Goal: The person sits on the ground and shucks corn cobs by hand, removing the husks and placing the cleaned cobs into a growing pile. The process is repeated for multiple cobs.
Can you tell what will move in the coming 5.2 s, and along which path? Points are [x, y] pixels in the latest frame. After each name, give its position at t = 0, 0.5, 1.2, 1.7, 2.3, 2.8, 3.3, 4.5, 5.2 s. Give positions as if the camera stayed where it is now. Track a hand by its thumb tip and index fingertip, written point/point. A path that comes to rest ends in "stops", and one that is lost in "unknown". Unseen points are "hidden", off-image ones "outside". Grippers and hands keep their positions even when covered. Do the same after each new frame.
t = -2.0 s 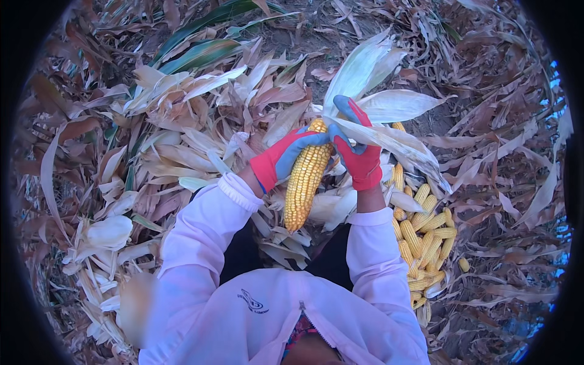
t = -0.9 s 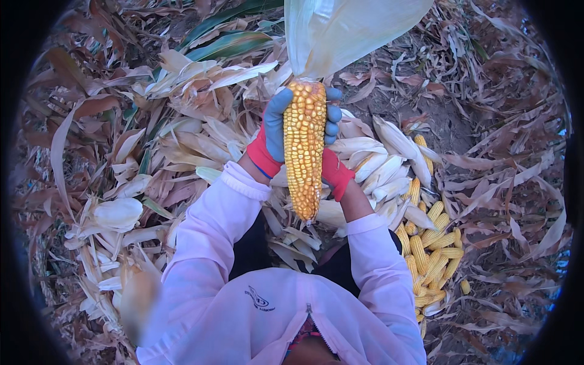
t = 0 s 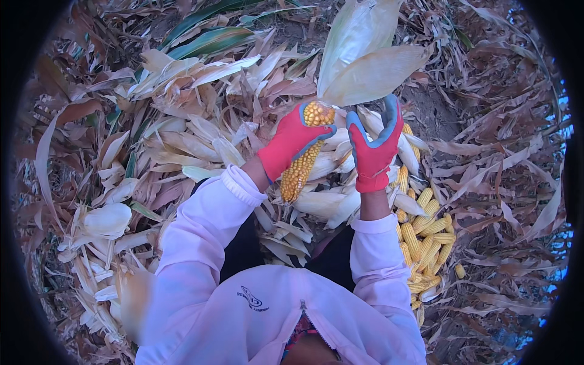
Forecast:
large yellow corn cob: [305, 153] [317, 170] [329, 177] [324, 145] [295, 167] [294, 176] [288, 163] [298, 145] [286, 152]
pale green corn husk: [360, 57] [352, 59] [342, 48] [241, 36] [258, 64] [288, 70] [288, 46] [245, 34] [199, 52]
left hand: [330, 130]/[319, 110] [337, 126]/[345, 119] [357, 142]/[362, 137] [299, 87]/[316, 87] [280, 83]/[302, 88] [291, 94]/[309, 103] [279, 75]/[295, 79] [244, 66]/[252, 87] [224, 72]/[235, 87]
right hand: [353, 118]/[390, 99] [341, 139]/[347, 113] [408, 118]/[402, 109] [356, 148]/[307, 150] [309, 191]/[300, 169] [299, 190]/[282, 193] [287, 185]/[276, 169] [299, 179]/[313, 144] [287, 196]/[293, 160]

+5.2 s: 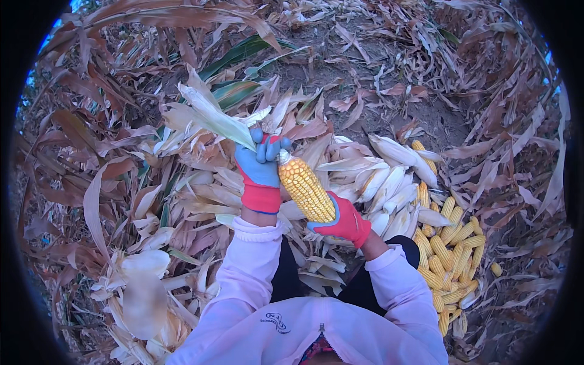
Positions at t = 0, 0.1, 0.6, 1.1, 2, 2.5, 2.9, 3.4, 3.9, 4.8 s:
large yellow corn cob: [307, 192] [302, 195] [355, 187] [343, 212] [408, 312] [436, 321] [443, 313] [443, 313] [443, 313] hidden
plump ear of corn: [396, 229] [396, 229] [396, 229] [396, 229] [396, 229] [396, 229] [396, 229] [396, 229] [399, 223] [383, 134]
pale green corn husk: [217, 115] [219, 124] [171, 141] hidden hidden hidden hidden hidden hidden hidden
left hand: [241, 130]/[254, 142] [247, 137]/[249, 149] [256, 122]/[286, 121] [291, 141]/[314, 145] [285, 137]/[305, 140] [258, 134]/[281, 137] [276, 145]/[298, 150] [283, 150]/[308, 156] [315, 155]/[335, 162] [362, 179]/[371, 154]
right hand: [313, 229]/[314, 198] [303, 223]/[312, 191] [353, 190]/[343, 187] [356, 193]/[335, 197] [413, 307]/[405, 306] [444, 321]/[441, 317] [405, 293]/[403, 290] [420, 266]/[418, 263] [382, 232]/[400, 232] [383, 153]/[394, 130]

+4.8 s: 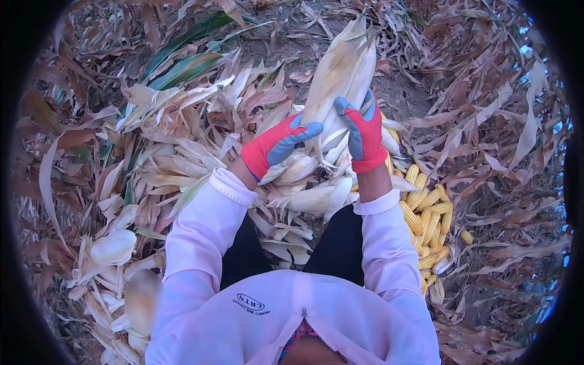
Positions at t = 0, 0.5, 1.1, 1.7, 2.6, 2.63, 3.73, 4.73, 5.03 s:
plump ear of corn: [339, 84] [317, 84] [308, 96] [259, 98] [323, 124] [323, 123] [348, 107] [305, 134] [347, 124]
bunch of broad cream corn husks: hidden hidden hidden [321, 64] [354, 167] [354, 168] [332, 179] [275, 91] [173, 64]
left hand: [319, 124]/[329, 106] [321, 110]/[318, 96] [291, 95]/[297, 91] [243, 82]/[253, 78] [319, 118]/[318, 116] [320, 120]/[316, 117] [315, 154]/[315, 139] [270, 88]/[260, 81] [176, 86]/[186, 83]
right hand: [340, 102]/[351, 83] [351, 91]/[322, 86] [343, 90]/[334, 97] [368, 101]/[340, 89] [349, 103]/[333, 98] [348, 103]/[332, 99] [354, 101]/[346, 91] [323, 109]/[307, 105] [367, 102]/[347, 98]

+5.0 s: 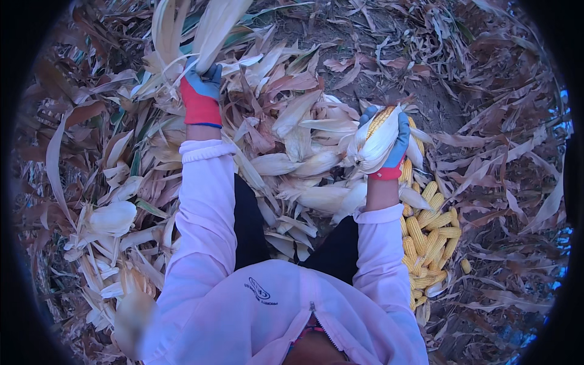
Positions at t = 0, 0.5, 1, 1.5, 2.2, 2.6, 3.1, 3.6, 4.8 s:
plump ear of corn: [380, 135] [374, 125] [360, 103] [366, 123] [360, 120] [336, 122] [268, 77] [294, 72] [295, 107]
bunch of broad cream corn husks: [196, 36] [147, 114] stops
left hand: [198, 60]/[211, 57] [359, 132]/[364, 131] [345, 140]/[334, 106] [344, 150]/[337, 112] [332, 141]/[330, 100] [349, 122]/[349, 110] [245, 49]/[257, 51] [308, 65]/[284, 50] [265, 45]/[296, 56]
right hand: [406, 117]/[385, 107] [409, 113]/[380, 96] [405, 104]/[386, 92] [417, 112]/[396, 102] [401, 114]/[395, 108] [384, 112]/[377, 101] [397, 116]/[385, 114] [344, 119]/[361, 97] [295, 156]/[305, 130]

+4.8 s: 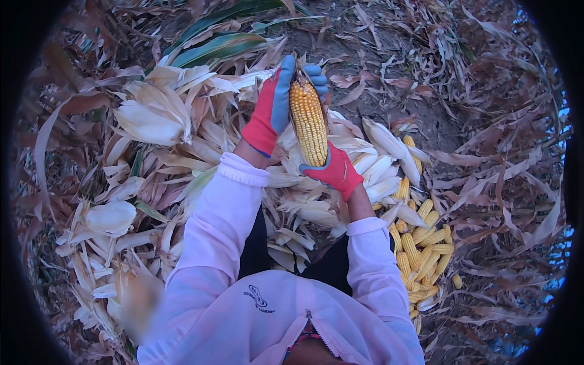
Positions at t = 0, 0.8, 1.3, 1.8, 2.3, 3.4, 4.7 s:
plump ear of corn: [308, 123] [337, 147] [386, 146] [383, 140] [375, 133] [378, 127] [403, 135]
thin white inner corn husks: hidden hidden [340, 139] [306, 122] [310, 131] [310, 174] [340, 187]
left hand: [287, 59]/[315, 74] [292, 87]/[310, 93] [308, 82]/[286, 68] [333, 143]/[342, 117] [348, 149]/[354, 117] [357, 157]/[356, 118] [365, 162]/[372, 140]
right hand: [303, 171]/[313, 146] [330, 144]/[341, 128] [399, 139]/[396, 134] [398, 132]/[398, 129] [388, 127]/[386, 123] [365, 127]/[361, 116] [397, 134]/[404, 114]

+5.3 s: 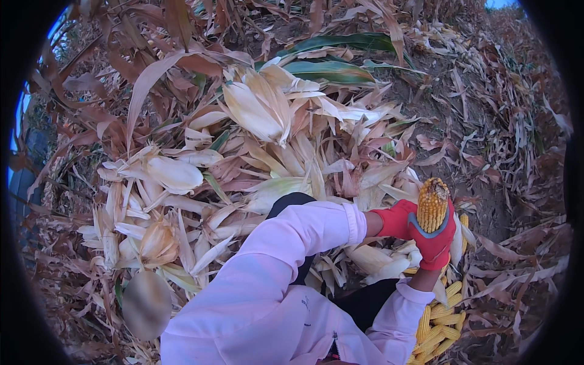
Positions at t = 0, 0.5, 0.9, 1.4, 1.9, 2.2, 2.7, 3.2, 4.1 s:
plump ear of corn: [433, 206] [463, 227] [449, 226] [432, 253] [378, 351] hidden hidden hidden hidden
slender ear of corn in tan husk: hidden hidden hidden [416, 292] [416, 292] [416, 292] [425, 289] [462, 222] [413, 162]
thin white inner corn husks: [374, 137] [331, 35] [305, 79] stops
left hand: [417, 233]/[424, 223] [413, 126]/[421, 97] [388, 233]/[406, 210] [384, 215]/[399, 197] [385, 226]/[405, 212] [386, 229]/[407, 214] [392, 235]/[414, 223] [444, 229]/[452, 210] [397, 125]/[400, 130]
right hand: [413, 217]/[440, 192] [481, 226]/[474, 213] [467, 219]/[459, 211] [451, 262]/[442, 244] [391, 358]/[392, 353] [405, 312]/[406, 313] [410, 286]/[414, 287] [431, 244]/[460, 227] [394, 210]/[414, 197]

